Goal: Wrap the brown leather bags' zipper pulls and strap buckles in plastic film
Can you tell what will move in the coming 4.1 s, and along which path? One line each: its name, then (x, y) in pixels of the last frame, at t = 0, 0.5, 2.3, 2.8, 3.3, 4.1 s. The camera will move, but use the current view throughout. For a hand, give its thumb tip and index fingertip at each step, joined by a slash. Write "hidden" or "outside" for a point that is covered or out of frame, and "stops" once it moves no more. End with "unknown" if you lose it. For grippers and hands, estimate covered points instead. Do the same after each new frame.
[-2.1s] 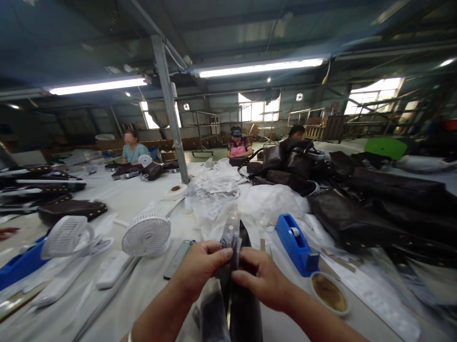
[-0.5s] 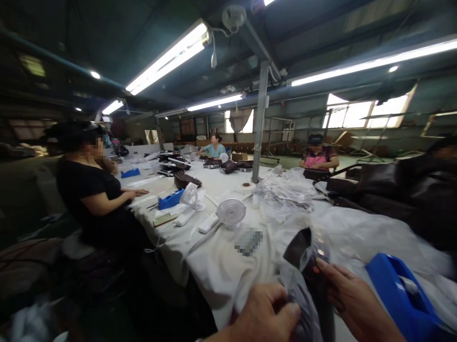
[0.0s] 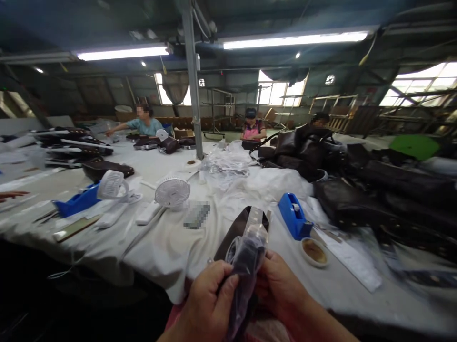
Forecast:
brown leather bag with studded strap: (241, 252) (239, 256) (274, 225) (263, 239) (252, 254) (252, 263)
small paper strip: (271, 217) (271, 217) (271, 217) (271, 226) (276, 244) (249, 260)
left hand: (236, 277)/(240, 290) (237, 272)/(245, 278) unknown
right hand: (246, 255)/(255, 268) (255, 267)/(248, 268) (263, 257)/(253, 234) (273, 230)/(269, 226) (277, 246)/(273, 251) (254, 263)/(252, 269)

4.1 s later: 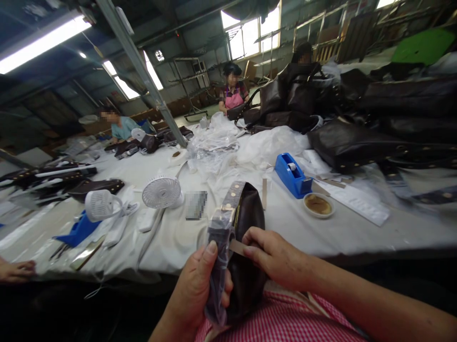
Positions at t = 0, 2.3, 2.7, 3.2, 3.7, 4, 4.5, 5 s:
brown leather bag with studded strap: (241, 252) (206, 247) (208, 246) (207, 246) (207, 249) stops
small paper strip: (239, 248) (190, 259) (218, 277) (212, 282) (205, 283) (200, 284) (208, 286) (205, 289)
left hand: (218, 243)/(228, 261) (215, 263)/(222, 284) (206, 252)/(218, 269) (223, 282)/(234, 292) (225, 279)/(234, 289) (221, 283)/(232, 302) (225, 288)/(236, 293) (220, 279)/(232, 297)
right hand: (245, 250)/(244, 256) (214, 266)/(210, 261) (243, 289)/(215, 278) (213, 277)/(219, 288) (212, 272)/(209, 290) (210, 286)/(195, 265) (214, 274)/(208, 291) (211, 287)/(207, 282)

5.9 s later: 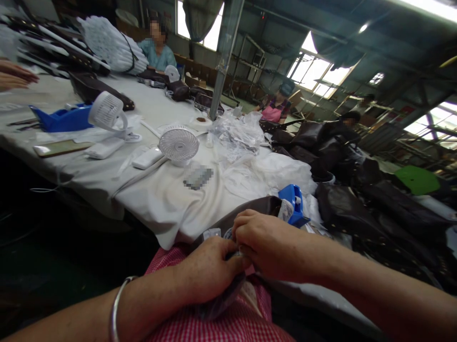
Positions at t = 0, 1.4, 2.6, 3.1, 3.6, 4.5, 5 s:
brown leather bag with studded strap: (241, 226) (252, 220) hidden hidden hidden (262, 226) (262, 221)
small paper strip: (246, 264) (242, 226) hidden hidden hidden (255, 228) (255, 230)
piece of clear tape: hidden hidden hidden hidden (313, 231) (258, 230) hidden
left hand: (250, 257)/(245, 274) (254, 229)/(249, 242) unknown
right hand: (242, 254)/(242, 260) (255, 238)/(242, 229) unknown

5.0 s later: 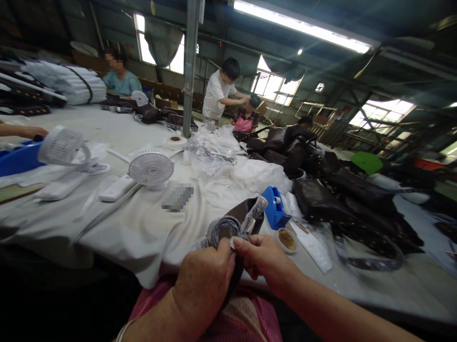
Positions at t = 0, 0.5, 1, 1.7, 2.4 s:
brown leather bag with studded strap: (239, 233) (241, 239) (240, 245) (243, 242) (243, 253)
small paper strip: (233, 243) (230, 241) (226, 241) (225, 237) (225, 232)
left hand: (228, 254)/(228, 257) (226, 249)/(225, 255) (229, 244)/(225, 258) (224, 247)/(210, 221) (232, 238)/(227, 212)
right hand: (232, 239)/(243, 255) (232, 245)/(241, 257) (232, 245)/(236, 259) (233, 245)/(228, 255) (244, 255)/(237, 249)

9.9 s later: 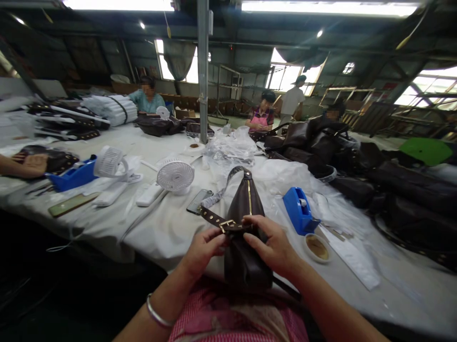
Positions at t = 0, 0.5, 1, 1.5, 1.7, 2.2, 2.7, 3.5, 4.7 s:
brown leather bag with studded strap: (246, 237) (246, 237) (250, 240) (250, 242) (251, 247) (245, 248) (246, 249) (251, 252) (250, 258)
left hand: (227, 235)/(231, 231) (243, 225)/(246, 217) (248, 232)/(251, 234) (242, 240)/(252, 240) (231, 258)/(242, 248) (226, 234)/(232, 235) (227, 253)/(236, 250) (233, 261)/(239, 262) (219, 234)/(234, 262)
right hand: (247, 236)/(243, 220) (240, 216)/(236, 215) (252, 191)/(248, 203) (233, 223)/(226, 223) (229, 225)/(223, 221) (234, 225)/(221, 226) (231, 239)/(216, 231) (224, 245)/(219, 240) (226, 214)/(221, 209)

